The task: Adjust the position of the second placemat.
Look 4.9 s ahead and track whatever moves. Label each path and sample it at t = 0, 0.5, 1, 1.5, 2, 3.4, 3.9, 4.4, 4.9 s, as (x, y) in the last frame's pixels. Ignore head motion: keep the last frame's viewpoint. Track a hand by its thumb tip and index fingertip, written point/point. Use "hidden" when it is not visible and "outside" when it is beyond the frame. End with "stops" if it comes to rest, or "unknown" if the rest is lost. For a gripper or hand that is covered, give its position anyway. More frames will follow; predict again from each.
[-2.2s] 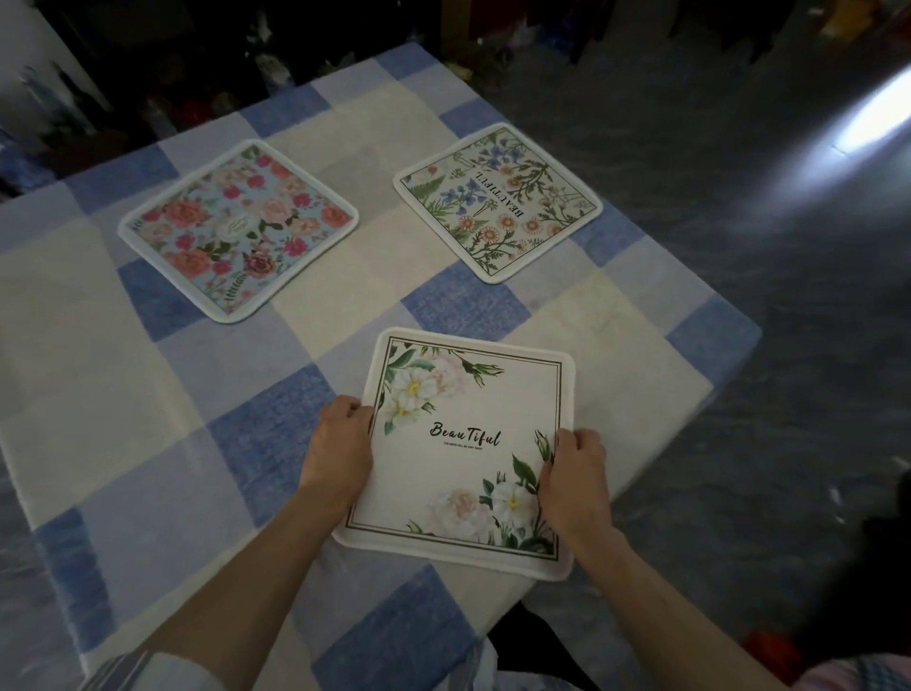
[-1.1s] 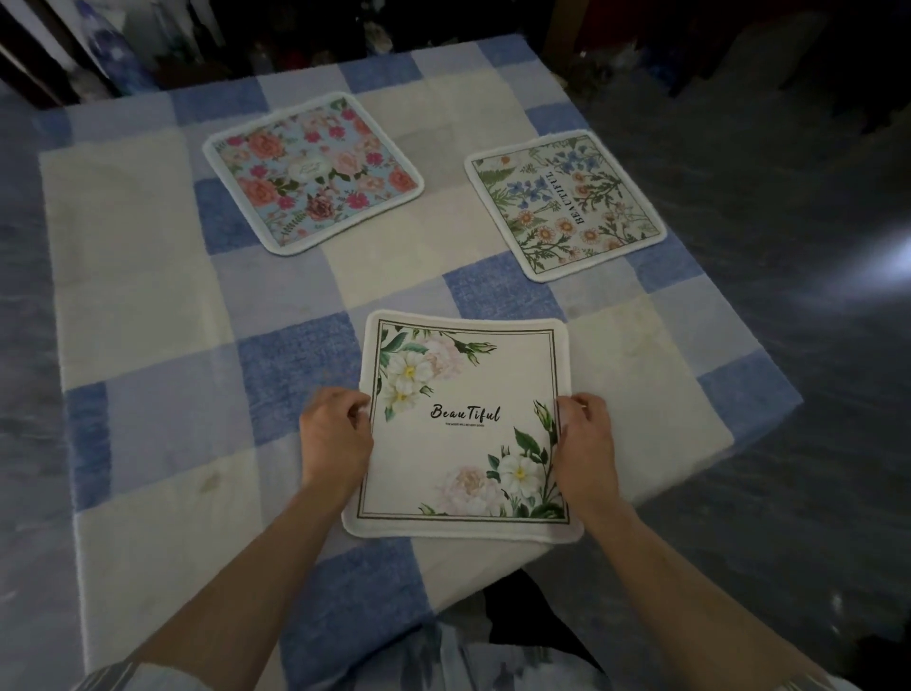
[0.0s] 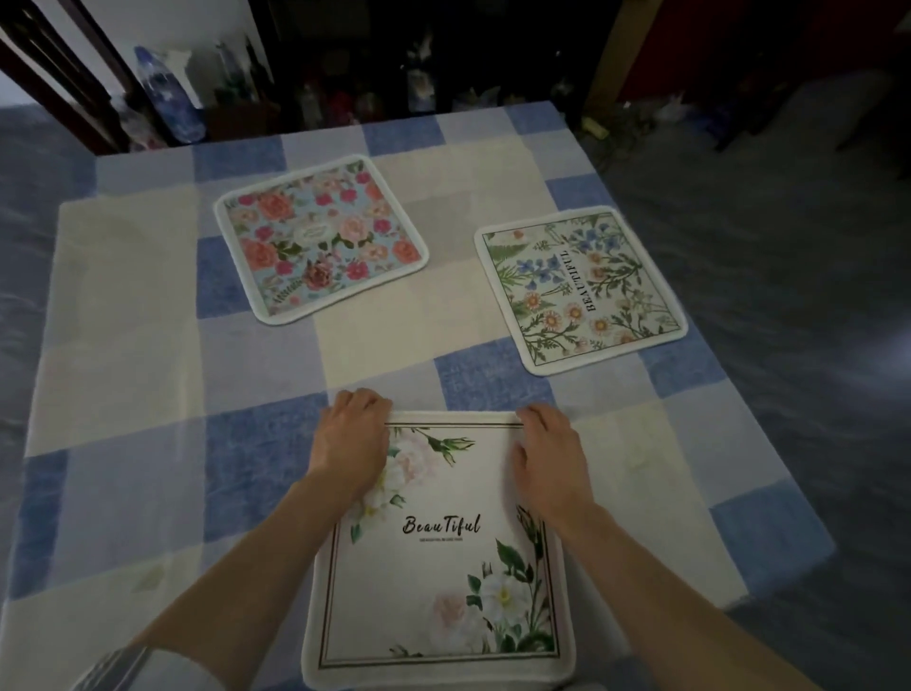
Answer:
white placemat with corner flowers: (441, 533) (441, 531) (439, 542) (442, 538) (443, 539) (448, 562) (445, 565) (448, 559) (458, 570)
left hand: (380, 423)/(388, 402) (375, 428)/(380, 407) (350, 443)/(362, 431) (331, 465)/(339, 452) (357, 478)/(336, 444) outside/(404, 688) outside outside outside
right hand: (523, 443)/(520, 414) (520, 447)/(503, 415) (523, 436)/(504, 424) (490, 408)/(477, 409) (493, 443)/(487, 399) (541, 664)/(524, 610) (577, 683)/(541, 638) (580, 650)/(564, 638) (590, 663)/(576, 654)

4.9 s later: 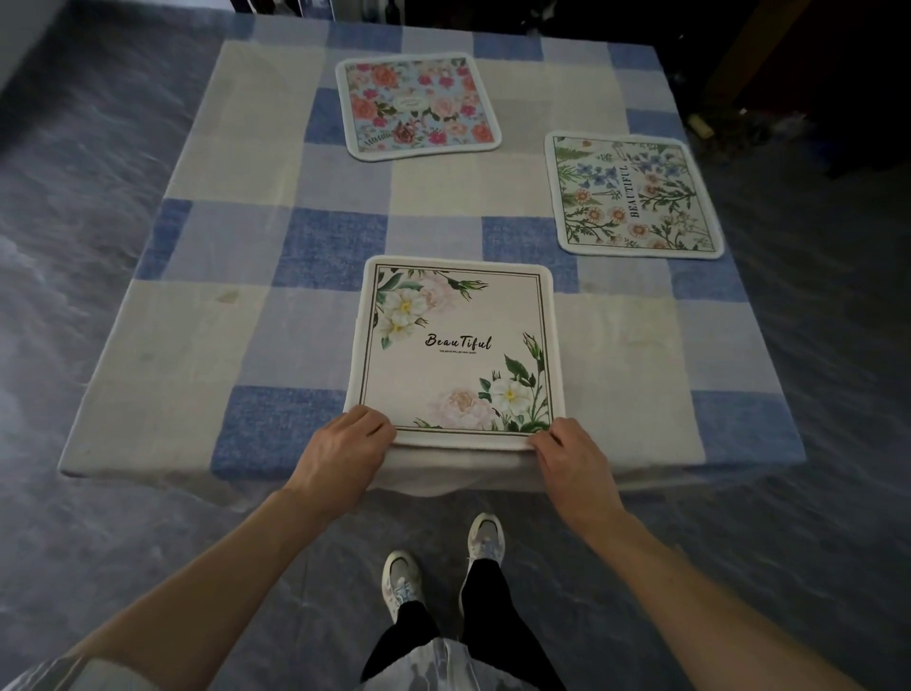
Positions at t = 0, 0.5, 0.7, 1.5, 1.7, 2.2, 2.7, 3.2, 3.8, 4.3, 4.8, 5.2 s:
left hand: (369, 470)/(381, 449) (381, 467)/(382, 458) (382, 469)/(384, 457) (408, 448)/(394, 402) (407, 454)/(393, 407) (404, 443)/(395, 406) (403, 448)/(395, 410) (405, 447)/(394, 418) (411, 443)/(401, 416) (403, 380)/(383, 339) (323, 295)/(307, 273) (54, 218)/(89, 189)
right hand: (545, 466)/(535, 447) (549, 468)/(540, 449) (545, 465)/(540, 451) (523, 450)/(523, 404) (524, 448)/(523, 401) (523, 445)/(523, 403) (527, 449)/(528, 405) (527, 450)/(529, 407) (526, 446)/(527, 404) (530, 387)/(549, 331) (537, 327)/(544, 286) (320, 301)/(367, 255)

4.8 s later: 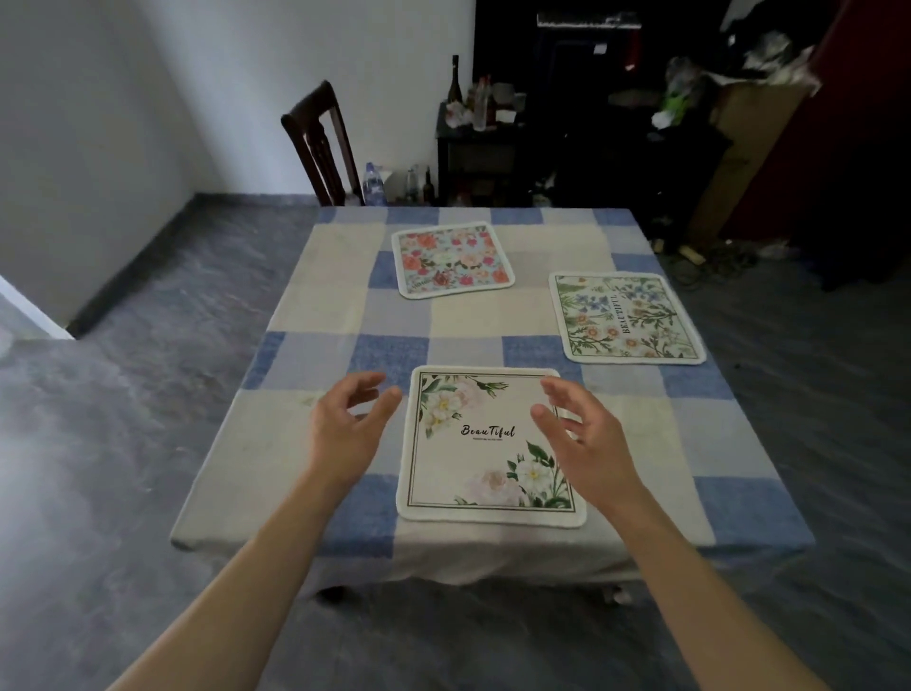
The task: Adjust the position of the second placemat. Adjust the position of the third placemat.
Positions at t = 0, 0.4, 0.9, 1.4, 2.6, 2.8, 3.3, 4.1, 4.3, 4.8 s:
left hand: (396, 388)/(386, 375) (263, 346)/(272, 330) (235, 317)/(246, 316) (182, 275)/(203, 271) (249, 181)/(260, 181) (267, 164)/(277, 164) (314, 164)/(323, 159) (383, 164)/(392, 160) (397, 159)/(406, 157) (411, 157)/(416, 152)
right hand: (535, 406)/(540, 379) (400, 389)/(426, 362) (350, 350)/(381, 331) (276, 317)/(304, 305) (286, 211)/(305, 208) (297, 196)/(315, 193) (326, 191)/(340, 188) (386, 197)/(402, 199) (383, 194)/(396, 197) (377, 174)/(387, 177)

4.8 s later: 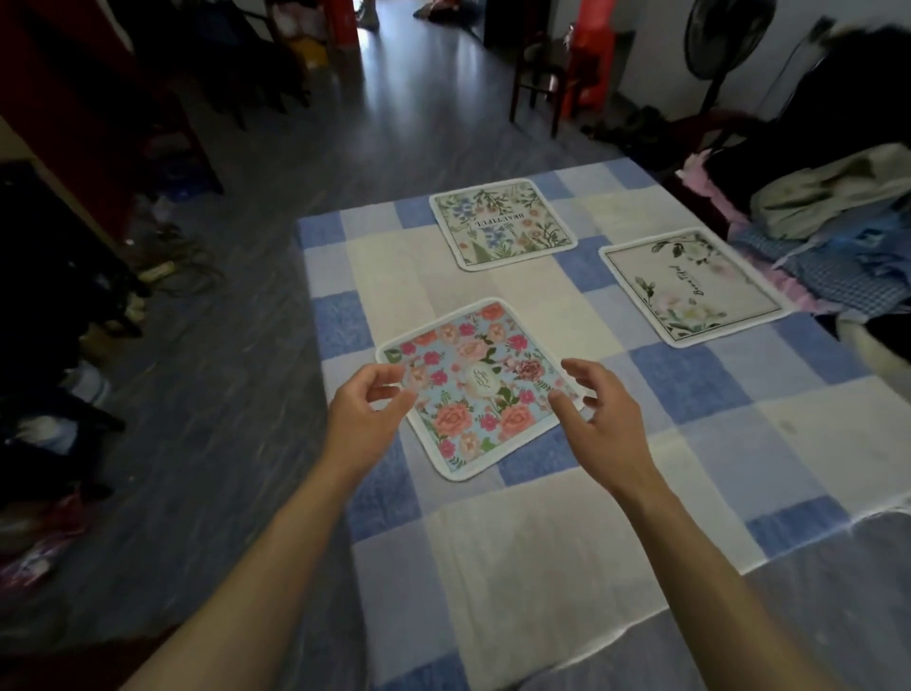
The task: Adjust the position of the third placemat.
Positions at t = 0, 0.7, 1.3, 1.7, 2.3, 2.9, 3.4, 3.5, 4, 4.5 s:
blue placemat with pink roses: (477, 380) (477, 380) (477, 380) (477, 380) (478, 392) (473, 410) (474, 400) (475, 396) (463, 359) (409, 316)
left hand: (412, 389)/(406, 374) (428, 346)/(430, 334) (429, 292)/(433, 277) (484, 281)/(487, 276) (514, 312)/(524, 305) (511, 326)/(529, 317) (505, 310)/(520, 310) (501, 307)/(519, 306) (472, 268)/(484, 269) (398, 219)/(409, 223)
right hand: (551, 389)/(560, 363) (513, 387)/(534, 376) (490, 371)/(513, 368) (521, 360)/(544, 355) (548, 346)/(572, 335) (549, 371)/(569, 360) (564, 362)/(561, 362) (562, 362)/(557, 360) (527, 336)/(524, 332) (452, 305)/(447, 301)

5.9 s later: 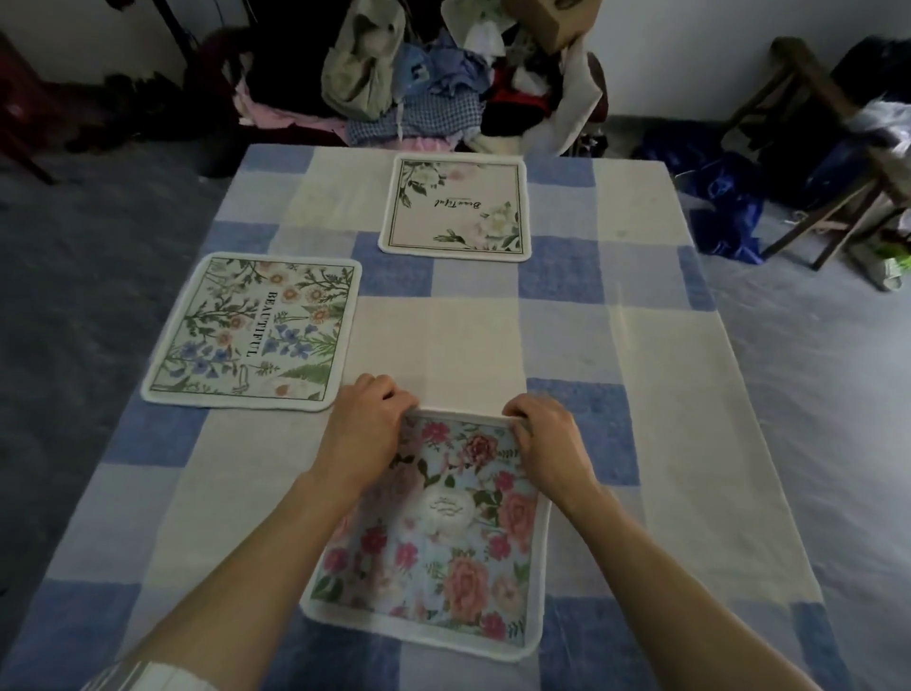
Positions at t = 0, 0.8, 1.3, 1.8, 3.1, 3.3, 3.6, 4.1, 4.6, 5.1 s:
left hand: (383, 423)/(407, 409) (360, 454)/(346, 433) (338, 519)/(327, 518) (338, 522)/(334, 526) (398, 408)/(417, 397) (416, 403)/(438, 395) (408, 401)/(426, 399) (411, 452)/(413, 411) (404, 542)/(407, 490) (386, 650)/(401, 567)
right hand: (517, 421)/(509, 423) (445, 434)/(438, 411) (363, 469)/(341, 449) (363, 455)/(349, 455) (491, 405)/(483, 399) (507, 412)/(499, 410) (503, 416)/(494, 405) (484, 465)/(506, 408) (486, 551)/(502, 494) (501, 641)/(504, 572)

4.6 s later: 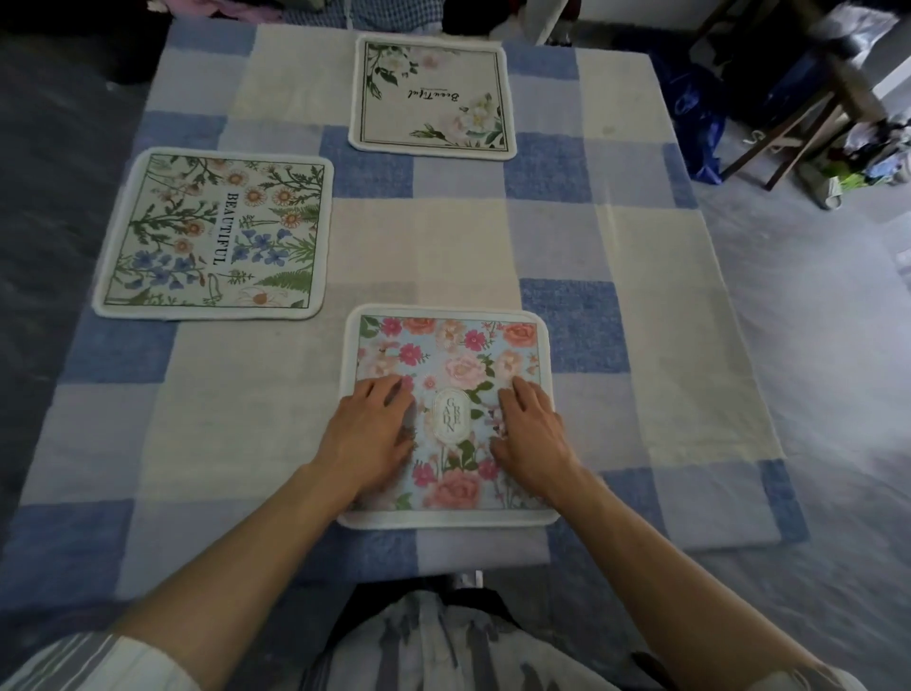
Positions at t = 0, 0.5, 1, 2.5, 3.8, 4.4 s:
blue placemat with pink roses: (450, 413) (453, 421) (451, 421) (424, 447) (453, 441) (440, 449)
left hand: (411, 440)/(408, 392) (403, 536)/(410, 463) (361, 542)/(370, 524) (328, 587)/(334, 570) (345, 566)/(349, 558) (337, 587)/(341, 579)
right hand: (492, 443)/(503, 390) (512, 517)/(511, 459) (515, 530)/(510, 502) (504, 553)/(502, 548) (553, 552)/(554, 549) (542, 551)/(543, 546)

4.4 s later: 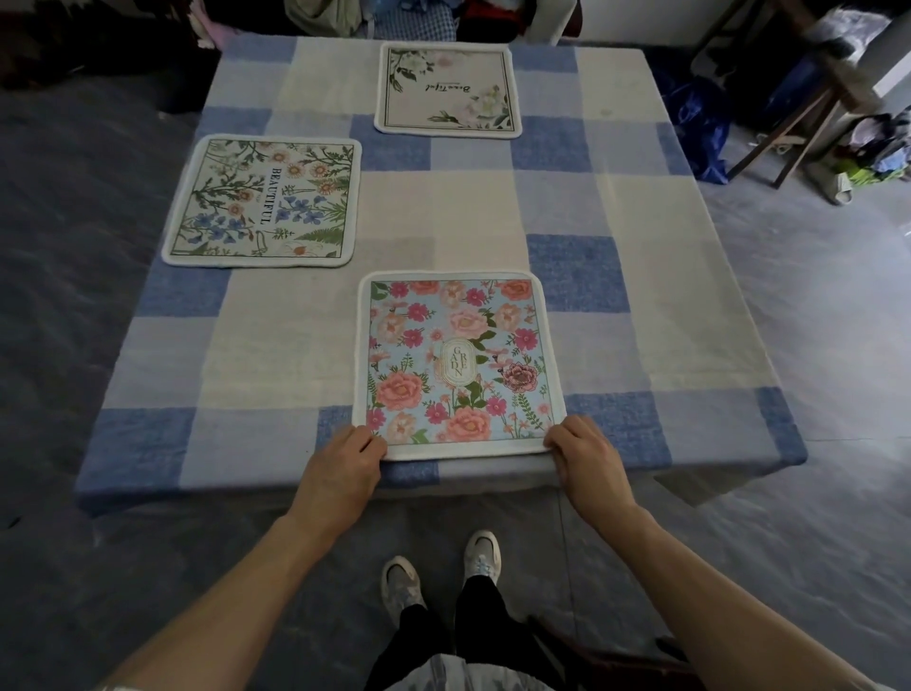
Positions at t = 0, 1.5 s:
left hand: (366, 479)/(370, 467) (418, 433)/(390, 394)
right hand: (548, 453)/(550, 447) (519, 435)/(540, 389)

